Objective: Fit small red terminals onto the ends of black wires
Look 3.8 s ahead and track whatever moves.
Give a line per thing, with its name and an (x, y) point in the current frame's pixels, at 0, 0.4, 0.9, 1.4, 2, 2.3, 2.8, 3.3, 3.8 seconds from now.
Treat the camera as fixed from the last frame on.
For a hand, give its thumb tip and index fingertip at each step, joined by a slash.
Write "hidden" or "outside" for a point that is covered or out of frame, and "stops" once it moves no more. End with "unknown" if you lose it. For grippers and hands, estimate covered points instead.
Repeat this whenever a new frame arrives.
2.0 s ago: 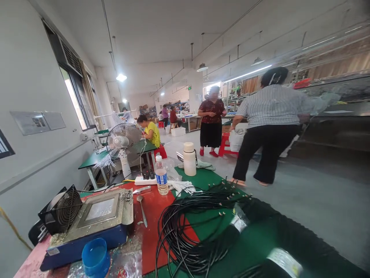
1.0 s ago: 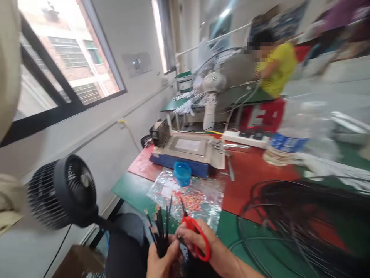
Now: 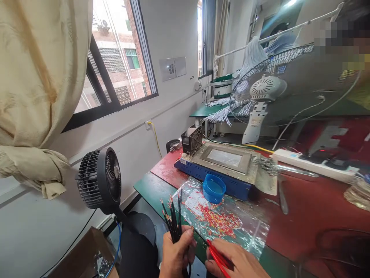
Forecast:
bunch of black wires: (175, 227) (181, 223) (184, 227) (190, 238) (193, 242) (193, 243) (191, 243) (191, 243) (192, 246)
red-handled scissors: (213, 252) (216, 250) (225, 239) (224, 240) (223, 246) (224, 245) (222, 242) (220, 242) (222, 245)
left hand: (190, 227)/(192, 233) (197, 227)/(196, 235) (202, 239)/(201, 232) (212, 254)/(212, 254) (212, 255)/(215, 258) (211, 258)/(215, 263) (209, 253)/(213, 258) (208, 253)/(211, 253) (211, 258)/(214, 260)
right hand: (202, 259)/(219, 267) (207, 252)/(228, 265) (210, 236)/(218, 255) (213, 238)/(218, 258) (214, 241)/(220, 271) (215, 243)/(224, 272) (215, 241)/(218, 268) (213, 242)/(221, 270) (213, 240)/(224, 276)

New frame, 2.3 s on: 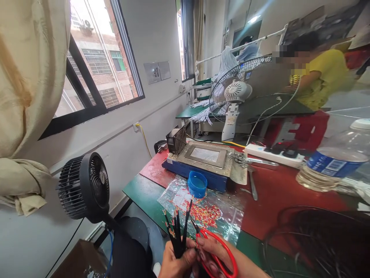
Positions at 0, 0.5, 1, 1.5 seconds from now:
left hand: (194, 250)/(199, 254) (192, 246)/(197, 251) (192, 246)/(195, 246) (194, 251)/(198, 251)

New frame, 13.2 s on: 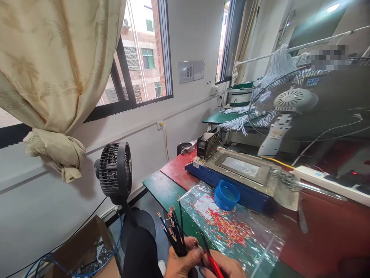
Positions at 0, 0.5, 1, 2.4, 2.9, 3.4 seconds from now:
bunch of black wires: (178, 241) (165, 240) (167, 244) hidden (175, 250) (188, 253)
red-handled scissors: hidden hidden outside hidden hidden (253, 270)
left hand: (197, 248)/(195, 242) (174, 229)/(176, 227) (171, 226)/(173, 221) (166, 249)/(162, 225) (177, 232)/(182, 229) (201, 265)/(202, 258)

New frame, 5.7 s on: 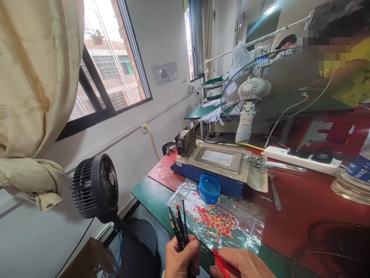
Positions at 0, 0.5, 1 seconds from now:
bunch of black wires: (182, 234) (186, 229) (188, 229)
left hand: (196, 237)/(195, 243) (200, 232)/(198, 243) (201, 232)/(200, 236)

